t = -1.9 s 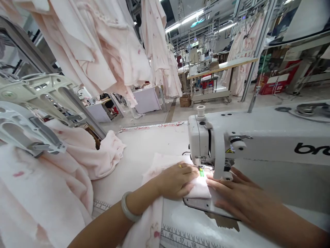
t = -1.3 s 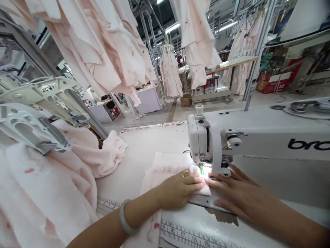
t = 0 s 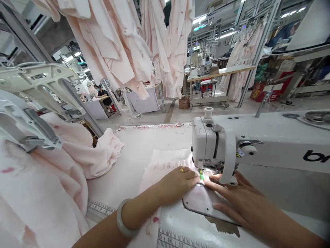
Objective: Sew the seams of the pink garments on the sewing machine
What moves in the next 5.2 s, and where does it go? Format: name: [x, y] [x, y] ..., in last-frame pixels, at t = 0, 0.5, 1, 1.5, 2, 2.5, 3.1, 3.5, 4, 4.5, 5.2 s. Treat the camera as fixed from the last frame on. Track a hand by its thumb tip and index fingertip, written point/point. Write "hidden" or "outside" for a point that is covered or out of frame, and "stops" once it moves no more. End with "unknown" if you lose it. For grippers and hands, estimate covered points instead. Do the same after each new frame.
small pink ruffled fabric panel: [160, 172] [160, 173] [151, 193] [165, 219] [175, 224] [177, 224] [180, 230] [174, 223] [174, 220] stops
left hand: [194, 186]/[202, 183] [190, 179]/[200, 177] [177, 160]/[184, 159] [185, 189]/[181, 183] [211, 202]/[201, 188] [203, 187]/[199, 185] [198, 195]/[203, 193] [196, 194]/[204, 185] [195, 192]/[204, 186] [196, 189]/[204, 185] [197, 194]/[203, 190]
right hand: [214, 205]/[203, 184] [215, 198]/[207, 184] [215, 194]/[209, 185] [213, 203]/[202, 189] [207, 202]/[209, 198] [214, 206]/[207, 203] [212, 209]/[201, 192] [210, 201]/[200, 184] [219, 200]/[206, 196] [220, 191]/[207, 189] [221, 193]/[203, 187]

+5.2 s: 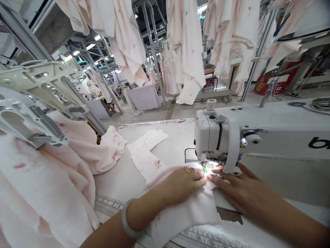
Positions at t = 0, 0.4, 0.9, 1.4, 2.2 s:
small pink ruffled fabric panel: [178, 210] [177, 207] [178, 206] [178, 196] [176, 184]
left hand: [200, 186]/[206, 182] [202, 185]/[206, 183] [202, 185]/[207, 185] [188, 176]/[203, 171] [154, 157]/[152, 154]
right hand: [224, 184]/[206, 179] [225, 184]/[209, 180] [220, 182]/[216, 180] [218, 182]/[221, 176] [219, 190]/[210, 176]

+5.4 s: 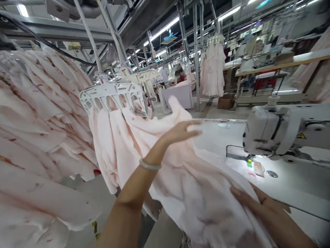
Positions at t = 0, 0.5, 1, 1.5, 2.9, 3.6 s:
large pink gathered garment: [191, 183] [193, 168] [193, 177] [182, 157] [176, 150] [177, 152]
left hand: [204, 132]/[204, 122] [219, 143]/[214, 143] [219, 157]/[217, 152] [242, 171]/[238, 165] [250, 170]/[245, 169] [243, 168]/[242, 168]

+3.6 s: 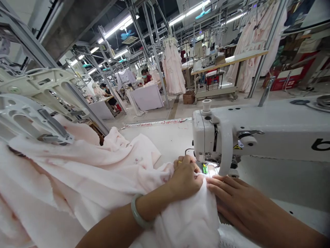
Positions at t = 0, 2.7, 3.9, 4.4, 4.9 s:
small pink ruffled fabric panel: hidden [210, 224] [212, 234] [210, 230] [211, 231]
large pink gathered garment: [121, 185] [118, 180] [123, 177] stops
left hand: [199, 177]/[198, 177] [192, 170]/[196, 175] [203, 188]/[206, 191] [202, 195]/[206, 196] [200, 196]/[209, 200]

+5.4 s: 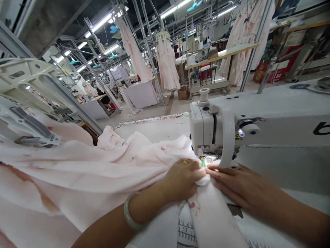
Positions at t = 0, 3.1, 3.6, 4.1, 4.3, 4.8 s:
large pink gathered garment: [116, 176] [133, 212] [135, 208] [135, 199] [131, 198] [131, 182]
left hand: [195, 182]/[204, 179] outside outside outside [207, 243]/[210, 239] [206, 196]/[215, 186]

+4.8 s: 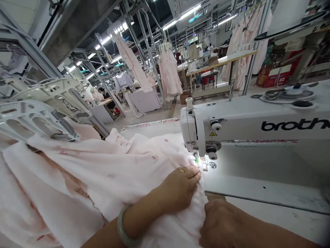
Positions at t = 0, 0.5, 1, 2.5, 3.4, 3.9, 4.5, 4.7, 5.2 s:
small pink ruffled fabric panel: hidden hidden hidden [191, 207] [191, 201] [196, 205] [198, 204] [199, 205] [196, 194]
large pink gathered garment: [134, 172] [132, 166] [130, 166] [130, 159] [132, 157] [132, 157] [131, 157] [131, 156] [133, 152]
left hand: [196, 185]/[205, 178] [192, 183]/[204, 172] [195, 191]/[205, 180] [197, 177]/[196, 174] [191, 169]/[190, 174] [192, 176]/[194, 182] [194, 183]/[198, 180] [195, 180]/[196, 180] [189, 175]/[195, 173]
right hand: outside [204, 214]/[200, 231] [203, 207]/[205, 225] [203, 172]/[195, 173] [205, 178]/[202, 182] [204, 178]/[208, 187] [207, 178]/[199, 179] [206, 175]/[200, 177] [207, 171]/[199, 171]

